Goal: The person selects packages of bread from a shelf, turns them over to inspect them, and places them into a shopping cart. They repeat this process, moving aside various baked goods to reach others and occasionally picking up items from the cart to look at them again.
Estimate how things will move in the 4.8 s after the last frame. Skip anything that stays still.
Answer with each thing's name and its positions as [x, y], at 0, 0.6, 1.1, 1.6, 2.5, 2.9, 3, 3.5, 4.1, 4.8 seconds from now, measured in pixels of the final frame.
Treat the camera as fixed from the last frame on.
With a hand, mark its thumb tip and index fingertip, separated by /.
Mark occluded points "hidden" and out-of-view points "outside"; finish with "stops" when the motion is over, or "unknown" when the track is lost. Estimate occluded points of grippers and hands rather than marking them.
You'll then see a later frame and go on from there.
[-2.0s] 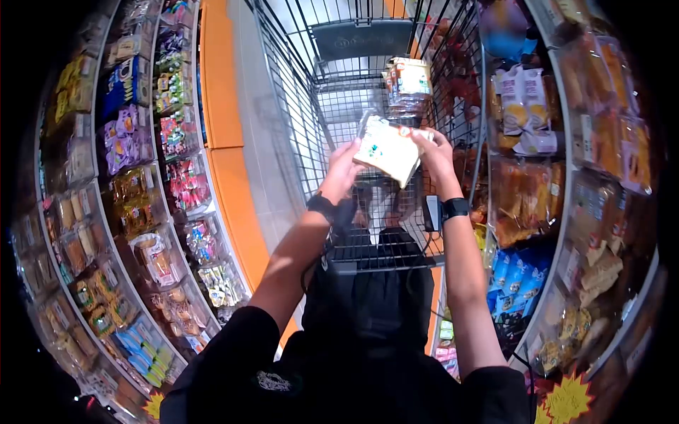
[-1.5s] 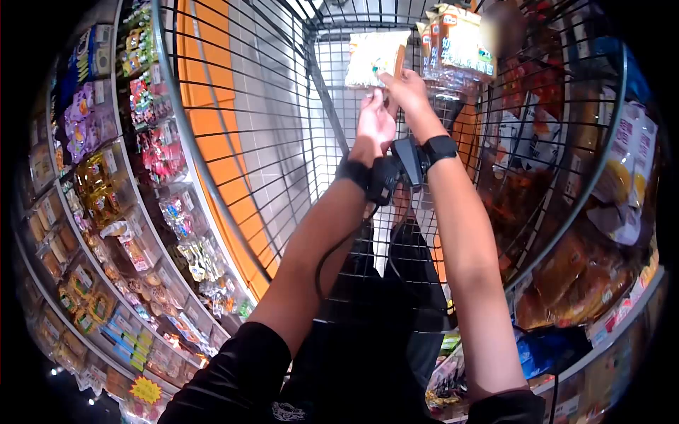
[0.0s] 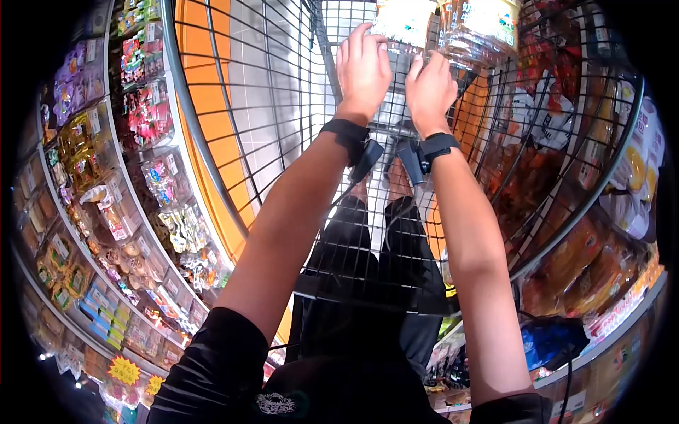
left hand: [384, 47]/[382, 40] [357, 58]/[353, 53] [360, 58]/[358, 55] [355, 54]/[353, 50] [354, 71]/[348, 67] [335, 51]/[330, 48] [326, 53]/[319, 47] [478, 131]/[488, 93] unknown
right hand: [422, 58]/[432, 55] [434, 77]/[435, 79] [427, 75]/[430, 77] [414, 78]/[420, 77] [435, 91]/[419, 92] [450, 97]/[430, 99] [459, 94]/[441, 95] [614, 266]/[603, 233] unknown

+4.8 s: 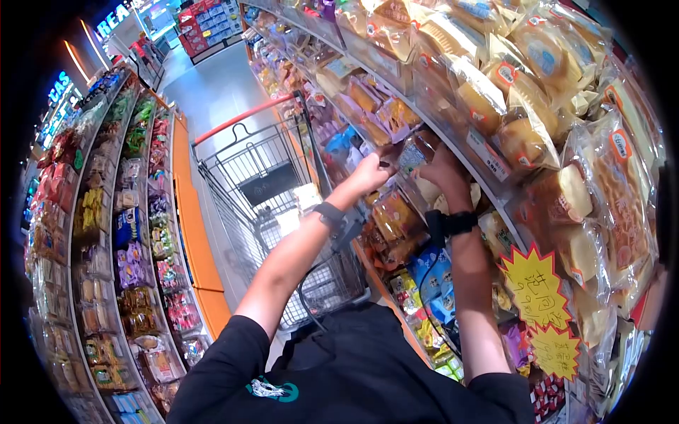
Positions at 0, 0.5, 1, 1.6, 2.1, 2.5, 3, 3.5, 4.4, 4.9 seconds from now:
cream packet of sliced bread: [412, 152] [395, 159] [347, 161] [228, 168] [203, 206] [208, 205] [208, 216] [205, 231] [250, 227] [265, 223]
cream packet of sliced bread: [418, 159] [401, 167] [348, 172] [246, 174] [233, 194] [239, 207] [261, 184] [266, 194] [269, 204] [282, 208]
left hand: [399, 169]/[394, 149] [392, 186]/[390, 138] [358, 188]/[344, 152] [216, 201]/[223, 188] [206, 218]/[210, 198] [221, 228]/[205, 208] [192, 230]/[208, 210] [205, 224]/[230, 216] [242, 221]/[255, 220] [252, 221]/[261, 222]
right hand: [414, 168]/[430, 133] [409, 182]/[423, 154] [370, 183]/[371, 147] [245, 170]/[258, 153] [238, 175]/[235, 173] [236, 178]/[226, 192] [281, 150]/[258, 157] [293, 161]/[266, 169] [279, 194]/[274, 196] [287, 204]/[288, 205]

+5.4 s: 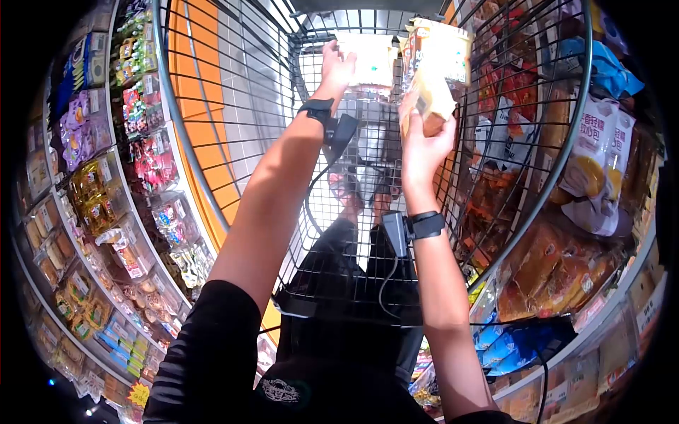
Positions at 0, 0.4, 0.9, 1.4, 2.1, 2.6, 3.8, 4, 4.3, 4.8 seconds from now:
cream packet of sliced bread: [430, 98] [402, 67] [356, 71] [359, 66] [384, 53] [378, 43] stops
left hand: [356, 52]/[335, 43] [351, 71]/[338, 45] [337, 59]/[337, 54] [319, 71]/[328, 65] [374, 51]/[352, 26] [409, 118]/[385, 69] [567, 422]/[584, 408] [568, 420]/[582, 405] [577, 422]/[589, 410] unknown
right hand: [418, 112]/[437, 105] [395, 93]/[415, 73] [345, 101]/[367, 72] [371, 90]/[390, 80] [372, 76]/[366, 88] [423, 134]/[402, 136] outside/[563, 422] outside outside unknown

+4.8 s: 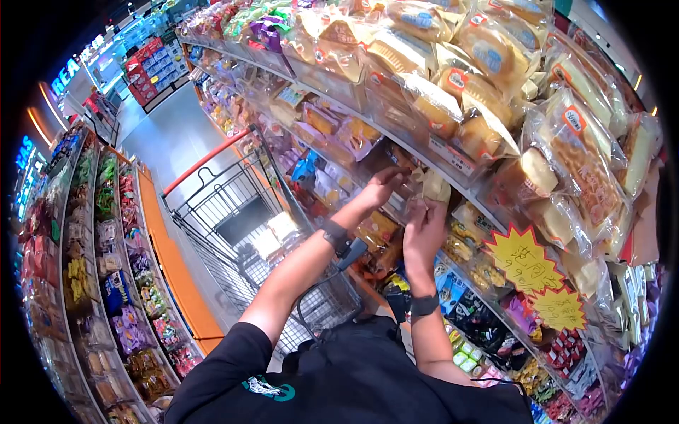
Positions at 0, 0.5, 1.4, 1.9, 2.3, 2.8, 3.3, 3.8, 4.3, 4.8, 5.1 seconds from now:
cream packet of sliced bread: [426, 187] [371, 195] [263, 233] [278, 221] [293, 224] [291, 230] [284, 239] [288, 240] [285, 240] stops
left hand: [402, 177]/[409, 170] [351, 170]/[362, 173] [237, 236]/[265, 228] [231, 218]/[241, 217] [255, 229]/[261, 222] [275, 260]/[283, 253] [261, 261]/[269, 252] [259, 259]/[268, 250] [256, 258]/[265, 251] [246, 248]/[256, 242] [244, 243]/[257, 239]
right hand: [423, 204]/[422, 205] [402, 194]/[406, 184] [262, 218]/[277, 205] [279, 235]/[284, 224] [304, 235]/[298, 234] [309, 235]/[303, 235] [296, 243]/[311, 235] [297, 245]/[309, 237] [293, 246]/[307, 239] [292, 244]/[307, 235] [292, 237]/[297, 234]

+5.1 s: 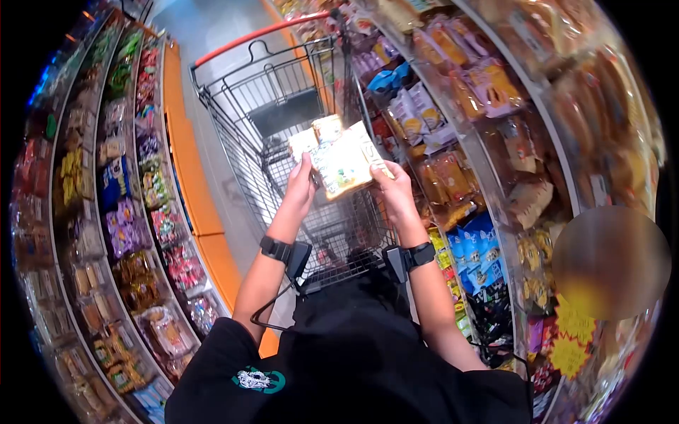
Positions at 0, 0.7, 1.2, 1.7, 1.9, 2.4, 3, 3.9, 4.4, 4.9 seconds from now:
cream packet of sliced bread: [347, 161] [309, 155] [302, 142] [302, 137] stops
cream packet of sliced bread: [529, 202] [529, 202] [529, 202] [529, 202] [529, 202] [529, 202] [539, 190] [527, 173] [543, 200] [528, 169]
left hand: [304, 155]/[320, 152] [293, 166]/[299, 164] [301, 150]/[291, 148] [305, 153]/[296, 147] [319, 155]/[314, 146] [475, 177]/[482, 166] [502, 196]/[511, 181] [508, 189]/[515, 171] [533, 178]/[528, 162] [521, 165]/[523, 161]
right hand: [373, 167]/[376, 162] [324, 153]/[329, 155] [319, 149]/[324, 147] [325, 172]/[327, 171] [337, 171]/[339, 169] [507, 195]/[515, 190] [528, 187]/[552, 180] [519, 199]/[545, 185] [550, 235]/[576, 222] [554, 201]/[565, 180]

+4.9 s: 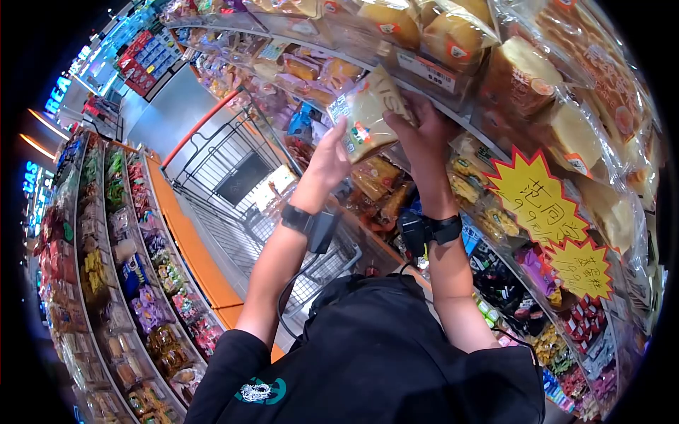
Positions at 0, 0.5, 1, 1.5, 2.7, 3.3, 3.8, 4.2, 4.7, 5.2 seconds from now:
cream packet of sliced bread: [370, 113] [336, 134] [335, 139] [325, 161] [333, 163] [297, 203] [274, 223] [282, 230] [267, 233] [268, 233]
left hand: [342, 115]/[360, 111] [294, 127]/[316, 121] [286, 129]/[301, 117] [280, 154]/[282, 147] [299, 176]/[312, 165] [276, 209]/[289, 208] [260, 234]/[265, 231] [263, 231]/[267, 231] [238, 220]/[244, 229] [241, 216]/[248, 224]
right hand: [387, 116]/[401, 92] [362, 138]/[362, 132] [362, 144]/[364, 138] [348, 159]/[352, 155] [342, 176]/[341, 165] [311, 209]/[315, 194] [283, 225]/[285, 215] [286, 230]/[287, 222] [269, 239]/[270, 233] [272, 234]/[283, 232]

